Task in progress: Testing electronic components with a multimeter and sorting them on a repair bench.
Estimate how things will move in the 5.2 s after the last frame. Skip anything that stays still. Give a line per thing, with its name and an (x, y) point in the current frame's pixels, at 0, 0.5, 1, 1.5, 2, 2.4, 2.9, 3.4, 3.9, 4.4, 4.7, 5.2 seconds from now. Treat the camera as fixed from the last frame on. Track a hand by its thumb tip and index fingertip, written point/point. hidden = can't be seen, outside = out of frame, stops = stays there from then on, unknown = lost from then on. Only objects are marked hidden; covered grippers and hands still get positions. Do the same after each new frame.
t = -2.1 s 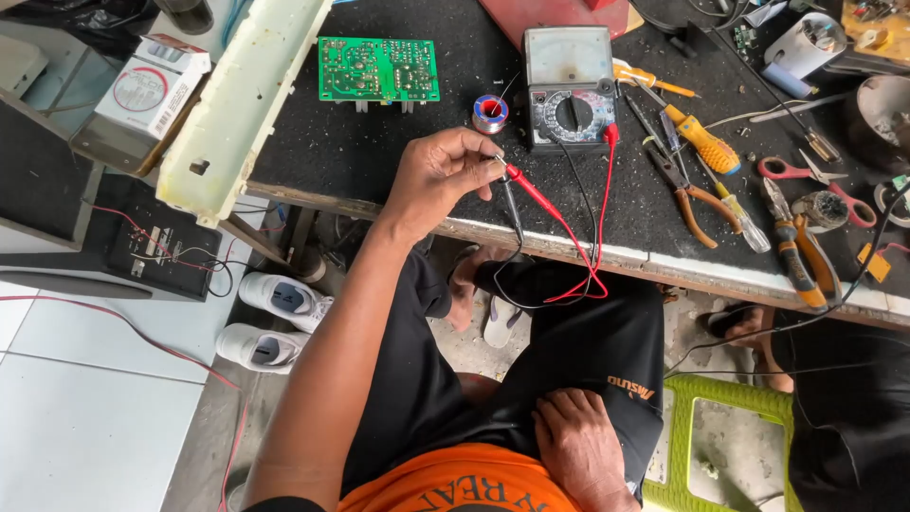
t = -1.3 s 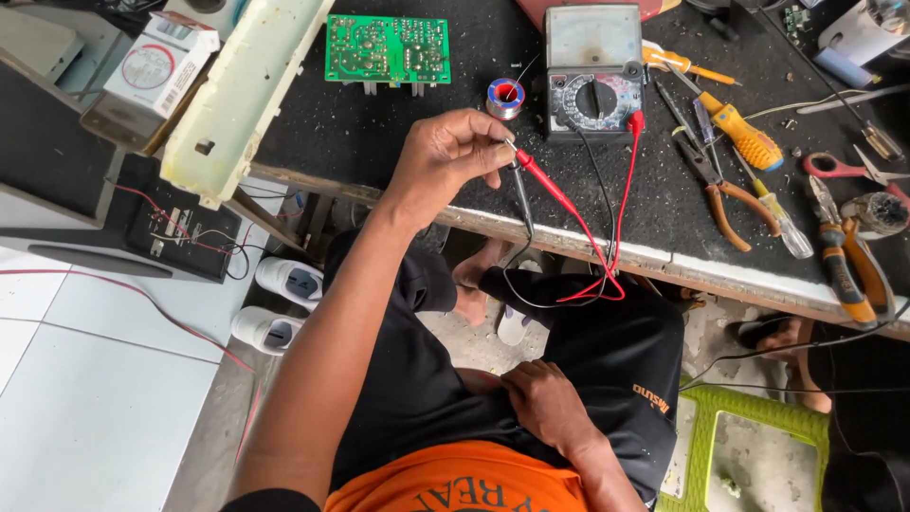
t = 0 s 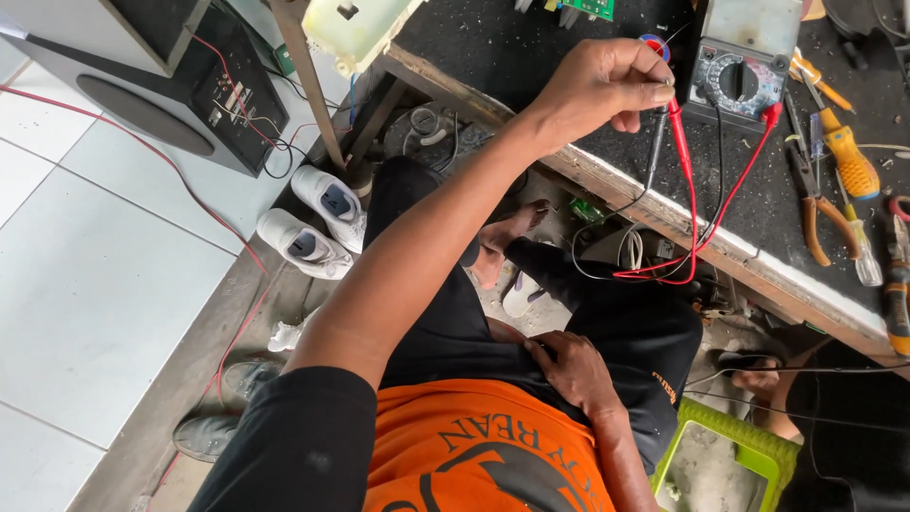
red multimeter probe: (680, 138) (679, 138) (682, 136) (692, 130) (696, 130) (695, 132) (692, 130) (695, 129) (698, 126) (701, 125) (706, 124) (719, 115)
black multimeter probe: (655, 146) (654, 148) (656, 146) (665, 143) (670, 139) (670, 143) (666, 141) (669, 138) (671, 137) (675, 136) (680, 136) (690, 129)
left hand: (669, 96)/(669, 90) (669, 96)/(669, 88) (672, 94)/(671, 90) (677, 93)/(675, 86) (678, 92)/(677, 86) (677, 93)/(676, 85) (675, 90)/(674, 79) (679, 88)/(675, 78) (680, 86)/(678, 74) (684, 84)/(682, 75) (686, 86)/(681, 77) (691, 89)/(689, 81)
right hand: (529, 344)/(531, 346) (524, 349)/(525, 351) (545, 367)/(540, 368) (536, 368)/(528, 356) (524, 362)/(528, 355) (527, 359)/(524, 348) (541, 361)/(538, 354) (543, 358)/(537, 346) (543, 359)/(535, 338) (538, 357)/(533, 342) (536, 356)/(535, 346) (534, 349)/(531, 338)

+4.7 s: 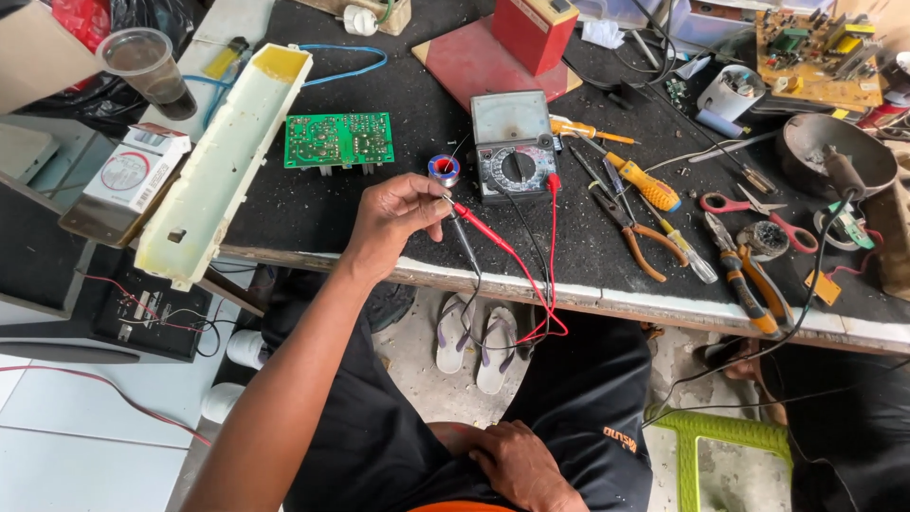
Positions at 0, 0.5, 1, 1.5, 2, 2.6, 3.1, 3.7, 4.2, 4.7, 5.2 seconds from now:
left hand: (447, 208)/(444, 201) (445, 213)/(446, 205) (447, 215)/(444, 210) (450, 214)/(448, 205) (453, 217)/(450, 212) (456, 223)/(454, 214) stops
right hand: (472, 455)/(471, 444) (469, 448)/(464, 437) (519, 276)/(521, 265) (494, 241)/(497, 229) (496, 243)/(496, 223) (492, 247)/(491, 224) (491, 249)/(490, 228) (512, 239)/(506, 224) (510, 239)/(502, 225) stops

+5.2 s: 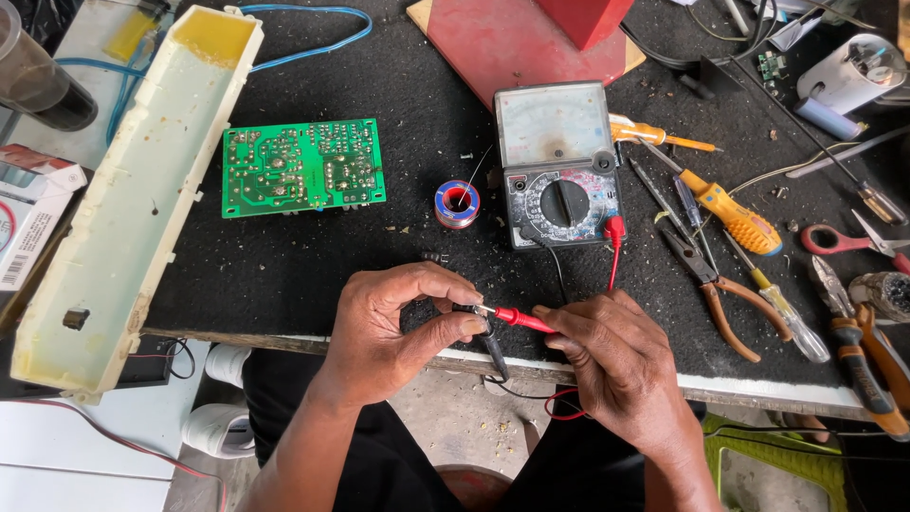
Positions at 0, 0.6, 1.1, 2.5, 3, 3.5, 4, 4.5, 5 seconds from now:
red multimeter probe: (526, 321) (587, 327) (526, 344) stops
black multimeter probe: (493, 350) (494, 348) (505, 315) (498, 321) stops
left hand: (484, 324)/(476, 311) (485, 318)/(477, 305) (476, 311)/(473, 292) (484, 333)/(484, 309) (483, 333)/(480, 312) (483, 333)/(480, 312) (484, 334)/(481, 310) (488, 347)/(483, 308) (482, 341)/(481, 315)
right hand: (559, 340)/(544, 320) (593, 350)/(596, 329) (516, 344)/(519, 326) (513, 351)/(504, 323) (509, 354)/(504, 327) (510, 359)/(507, 324) (514, 354)/(506, 331) stops

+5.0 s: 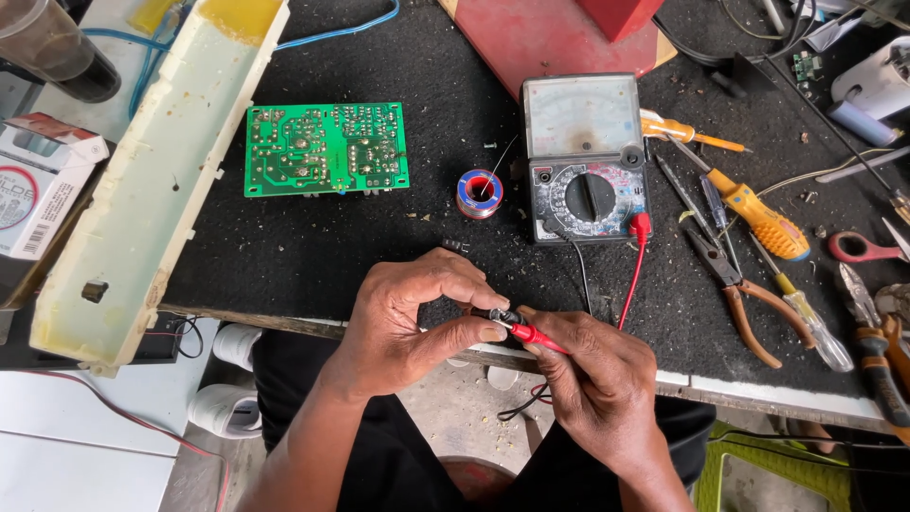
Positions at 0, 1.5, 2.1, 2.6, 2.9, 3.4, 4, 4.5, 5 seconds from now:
red multimeter probe: (540, 340) (538, 342) (538, 341) (553, 343) (550, 346) (549, 345) (559, 345) (548, 345) (542, 340)

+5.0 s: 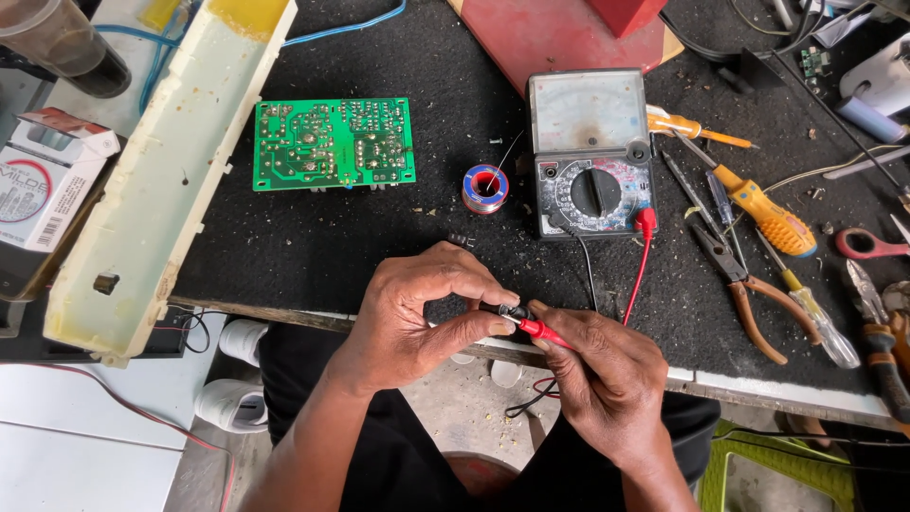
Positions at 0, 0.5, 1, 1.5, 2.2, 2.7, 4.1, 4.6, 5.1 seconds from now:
red multimeter probe: (547, 334) (545, 335) (545, 335) (543, 337) (543, 334) (544, 335) (563, 333) (575, 327) (574, 324)
black multimeter probe: (520, 313) (519, 314) (520, 313) (521, 314) (522, 313) (522, 313) (530, 306) (545, 301) (543, 296)
small black capacitor: (492, 307) (490, 309) (491, 308) (492, 311) (491, 309) (492, 309) (495, 286) hidden hidden
left hand: (515, 328)/(513, 304) (512, 328)/(512, 307) (513, 328)/(511, 307) (512, 326)/(509, 308) (511, 324)/(509, 310) (514, 325)/(511, 307) (508, 302)/(500, 276) (532, 276)/(535, 273) (529, 279)/(545, 255)
right hand: (543, 343)/(533, 322) (541, 341)/(534, 323) (541, 343)/(533, 321) (540, 342)/(537, 320) (548, 346)/(536, 316) (544, 342)/(539, 320) (555, 338)/(543, 317) (564, 336)/(557, 309) (566, 335)/(552, 318)

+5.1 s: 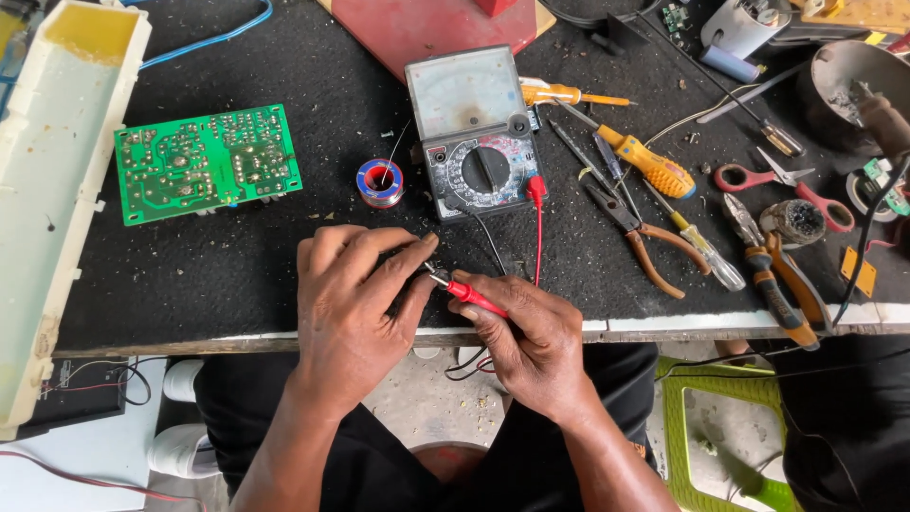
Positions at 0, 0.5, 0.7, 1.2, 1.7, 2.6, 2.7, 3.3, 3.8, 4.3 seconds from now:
red multimeter probe: (476, 299) (488, 291) (488, 289) (493, 279) (494, 281) (474, 298) (474, 299) (469, 300) (479, 294) (460, 302)
black multimeter probe: (442, 277) (464, 278) (464, 276) (467, 265) (468, 265) (445, 291) (444, 289) (436, 289) (452, 313) (409, 344)
small black capacitor: (364, 238) (364, 238) (364, 238) (364, 238) (364, 238) (402, 271) (405, 275) (406, 280) (402, 287) (399, 286)
left hand: (430, 264)/(437, 238) (257, 253)/(259, 223) (314, 297)/(320, 275) (312, 391)/(310, 385) (353, 259)/(338, 214) (391, 288)/(404, 266) (396, 291)/(410, 268) (404, 301)/(413, 274) (406, 304)/(411, 284) (404, 301)/(404, 276)
right hand: (469, 311)/(457, 296) (477, 297)/(468, 282) (472, 294)/(466, 278) (475, 291)/(481, 265) (475, 289)/(479, 264) (458, 307)/(453, 289) (457, 307)/(452, 286) (455, 307)/(448, 293) (464, 313)/(462, 277) (448, 310)/(443, 292)

